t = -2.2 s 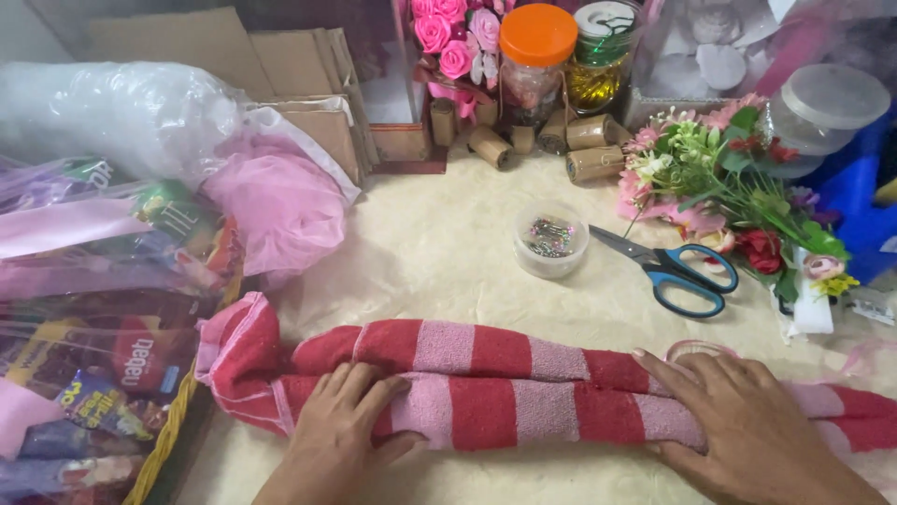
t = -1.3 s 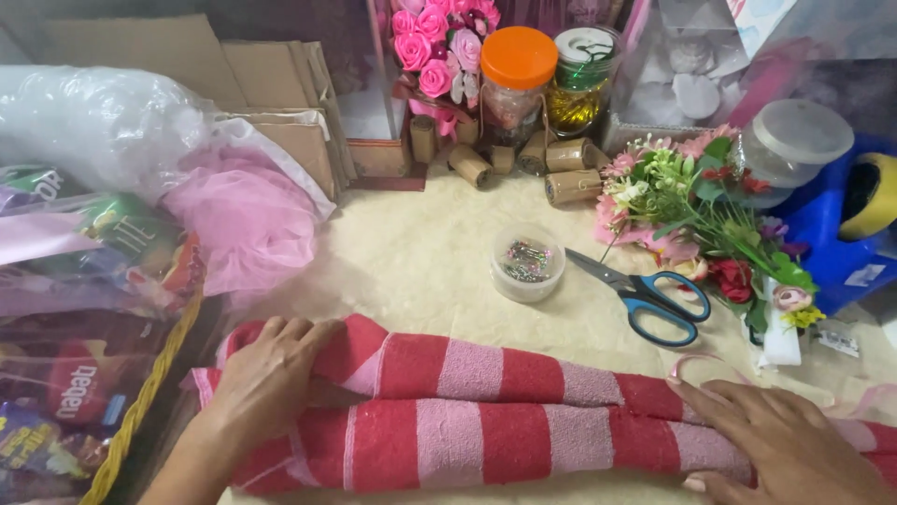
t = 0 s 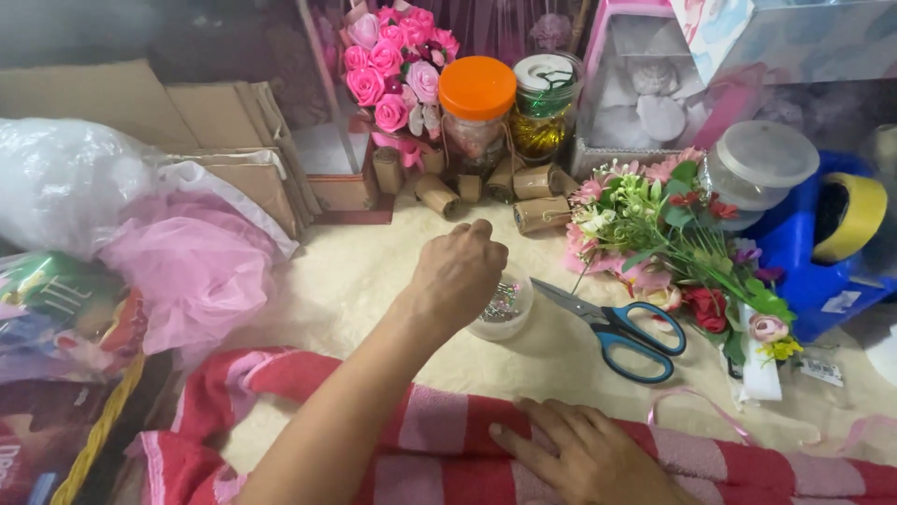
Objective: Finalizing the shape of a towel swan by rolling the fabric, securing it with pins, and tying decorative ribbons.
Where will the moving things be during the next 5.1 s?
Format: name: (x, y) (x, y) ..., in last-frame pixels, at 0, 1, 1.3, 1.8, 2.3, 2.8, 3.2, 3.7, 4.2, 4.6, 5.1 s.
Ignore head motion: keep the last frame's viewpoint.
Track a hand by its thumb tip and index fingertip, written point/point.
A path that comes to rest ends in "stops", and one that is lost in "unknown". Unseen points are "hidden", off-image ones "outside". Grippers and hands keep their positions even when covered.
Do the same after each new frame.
red and pink striped towel: (516, 463) (502, 439) (499, 437) (498, 436) (498, 434) (495, 436) (533, 469) stops
sewing pin: hidden hidden hidden hidden hidden hidden hidden (576, 401) (561, 409) (548, 416) (525, 425)
left hand: (474, 266)/(485, 270) (465, 277)/(472, 281) (466, 278)/(470, 286) (463, 277)/(467, 287) (471, 276)/(472, 282) (457, 267)/(463, 276) (493, 299)/(490, 306) (566, 379)/(557, 378) (534, 421)/(553, 404) (459, 424)/(460, 400) outside/(422, 459)
right hand: (536, 473)/(501, 431) (530, 444)/(495, 426) (529, 440)/(494, 424) (529, 437)/(494, 424) (529, 441)/(494, 422) (529, 442)/(494, 424) (546, 463)/(529, 410) (588, 409)/(587, 392) (569, 428)/(572, 379) (561, 427)/(543, 406) (539, 425)/(535, 425)

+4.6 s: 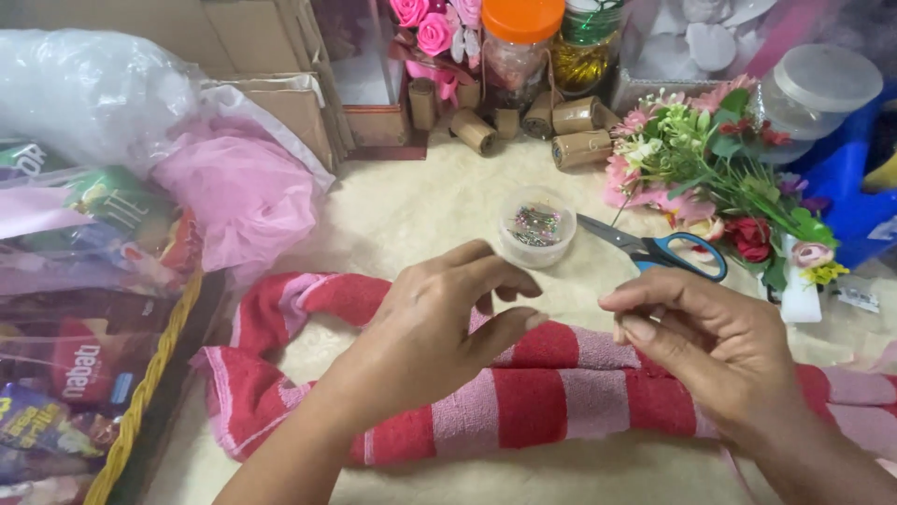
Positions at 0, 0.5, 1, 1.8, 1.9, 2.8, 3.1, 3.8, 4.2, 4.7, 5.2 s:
red and pink striped towel: (589, 382) (574, 380) (577, 373) (557, 372) (557, 371) (545, 383) (547, 382) (550, 385) (547, 389) (529, 391) (521, 385)
sewing pin: (614, 317) (573, 341) (571, 336) (548, 338) (549, 340) (515, 350) (517, 345) (516, 358) (506, 369) (505, 371) hidden
left hand: (537, 315)/(534, 297) (474, 431)/(470, 376) (475, 393)/(459, 377) (482, 391)/(482, 363) (483, 393)/(479, 364) (478, 403)/(470, 360) (477, 400)/(479, 380) (478, 398)/(475, 378) (480, 400)/(479, 372) (476, 391)/(471, 366) (479, 387)/(463, 367)
right hand: (627, 327)/(609, 307) (588, 340)/(583, 341) (591, 332)/(591, 337) (551, 327)/(555, 337) (565, 331)/(574, 340) (516, 345)/(529, 355) (522, 337)/(531, 344) (518, 351)/(533, 358) (506, 365)/(519, 364) (521, 367)/(510, 369) (517, 393)/(531, 399)

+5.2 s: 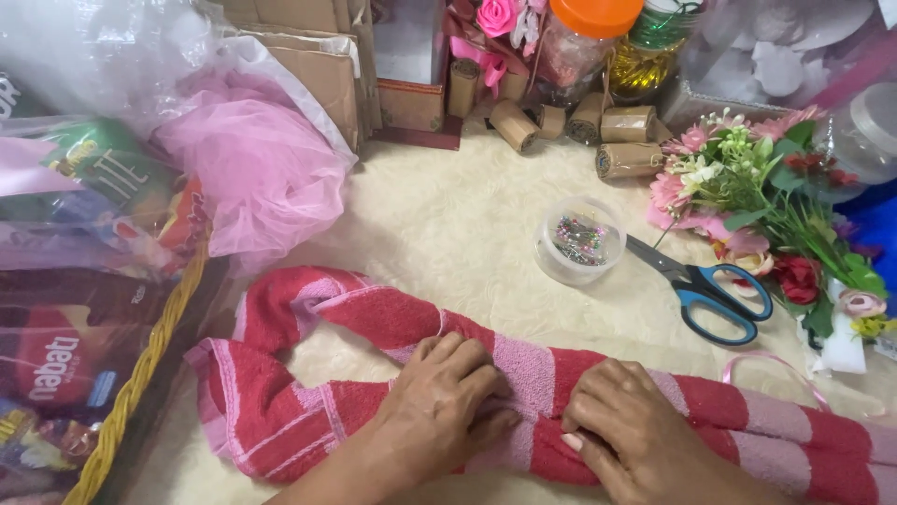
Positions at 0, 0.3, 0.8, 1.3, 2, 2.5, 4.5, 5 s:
red and pink striped towel: (563, 418) (555, 413) (539, 409) (543, 407) (547, 419) (634, 418) (595, 359) (596, 429)
right hand: (565, 430)/(579, 438) (555, 435)/(568, 432) (545, 408)/(550, 411) (545, 405)/(557, 410) (536, 398)/(548, 384) (698, 470)/(695, 445) outside outside

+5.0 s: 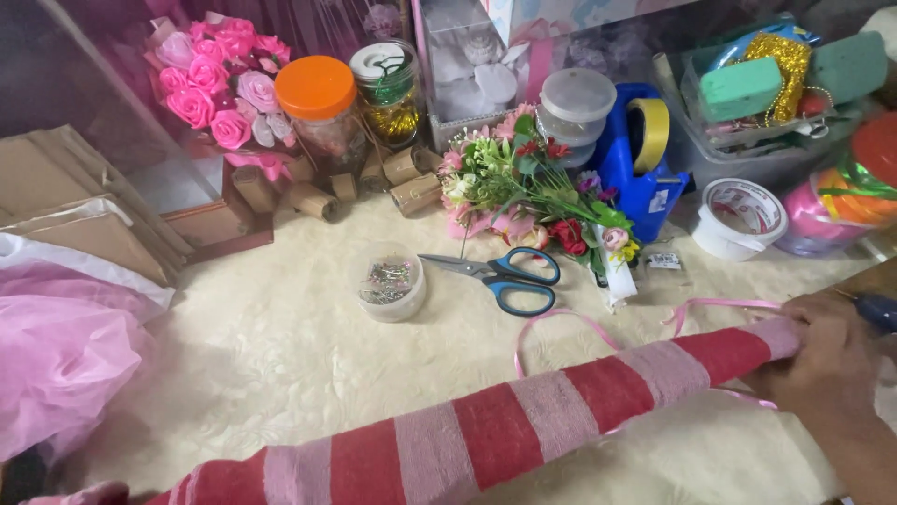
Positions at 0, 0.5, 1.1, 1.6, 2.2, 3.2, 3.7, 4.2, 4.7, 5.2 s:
red and pink striped towel: (491, 435) (495, 451) (441, 472) (425, 466) (428, 470) (439, 482) (451, 471) (445, 481) (492, 465) (456, 482)
right hand: (740, 349)/(786, 314) (749, 274)/(795, 235) (585, 309)/(580, 298) (628, 297)/(635, 244) (621, 406)/(608, 311) unknown

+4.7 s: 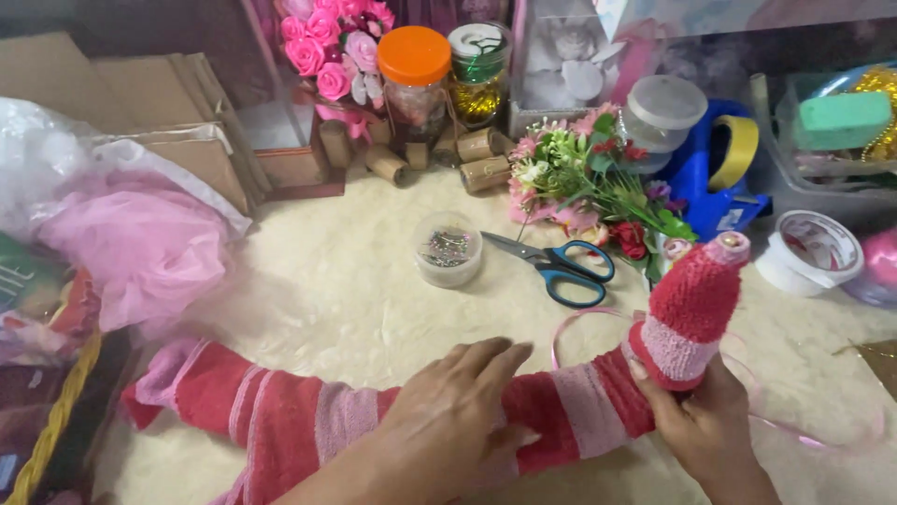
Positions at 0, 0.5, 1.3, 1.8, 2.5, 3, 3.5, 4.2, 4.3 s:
red and pink striped towel: (533, 424) (500, 427) (501, 422) (505, 414) (497, 409) stops
left hand: (528, 431)/(526, 345) (656, 393)/(642, 310) (642, 392)/(643, 352) (657, 417)/(642, 347) (657, 393)/(634, 343) (663, 396)/(638, 346) (659, 408)/(644, 341) (662, 401)/(641, 337) (660, 399)/(642, 343)
right hand: (638, 369)/(656, 325) (665, 393)/(639, 345) (755, 387)/(843, 334) (762, 292)/(768, 255) (736, 365)/(711, 273) (723, 364)/(740, 284) (765, 308)/(705, 356) outside/(818, 221) (805, 364)/(759, 240)

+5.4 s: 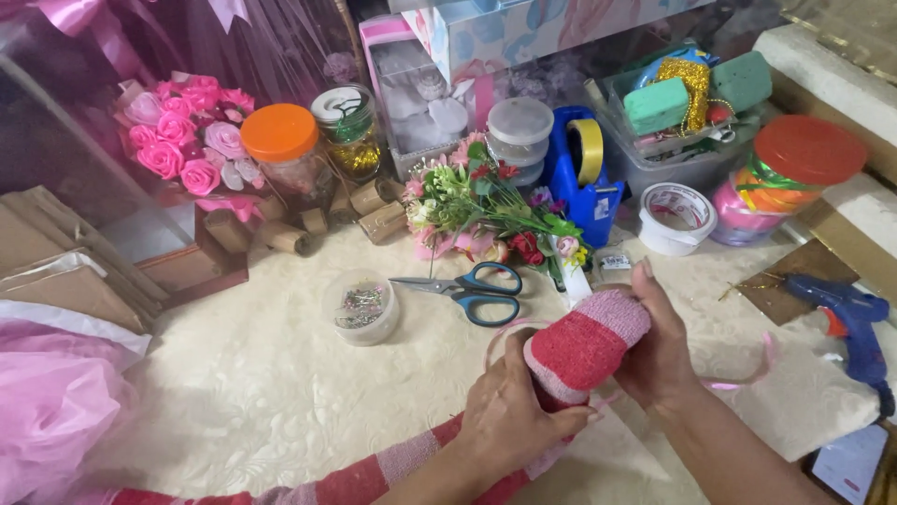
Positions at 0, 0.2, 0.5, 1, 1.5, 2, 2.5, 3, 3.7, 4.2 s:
red and pink striped towel: (442, 449) (441, 446) (437, 447) (435, 449) (434, 450) (476, 474) (484, 454) stops
thin pink ribbon: (608, 400) (608, 400) (608, 400) (616, 383) (607, 378) (650, 386) (662, 375) (582, 327) (620, 404) (619, 393)
left hand: (592, 410)/(533, 342) (565, 401)/(536, 355) (550, 397)/(528, 340) (544, 391)/(526, 340) (561, 409)/(545, 353) (535, 352)/(549, 339) (518, 357)/(517, 324) (503, 349)/(513, 320) (491, 248)/(494, 238) (503, 133)/(538, 110)
right hand: (641, 266)/(602, 296) (663, 250)/(621, 283) (709, 254)/(670, 256) (603, 391)/(615, 388) (615, 363)/(619, 363) (585, 401)/(588, 402) (592, 412)/(596, 414) (613, 411)/(633, 420) (699, 477)/(690, 492) outside

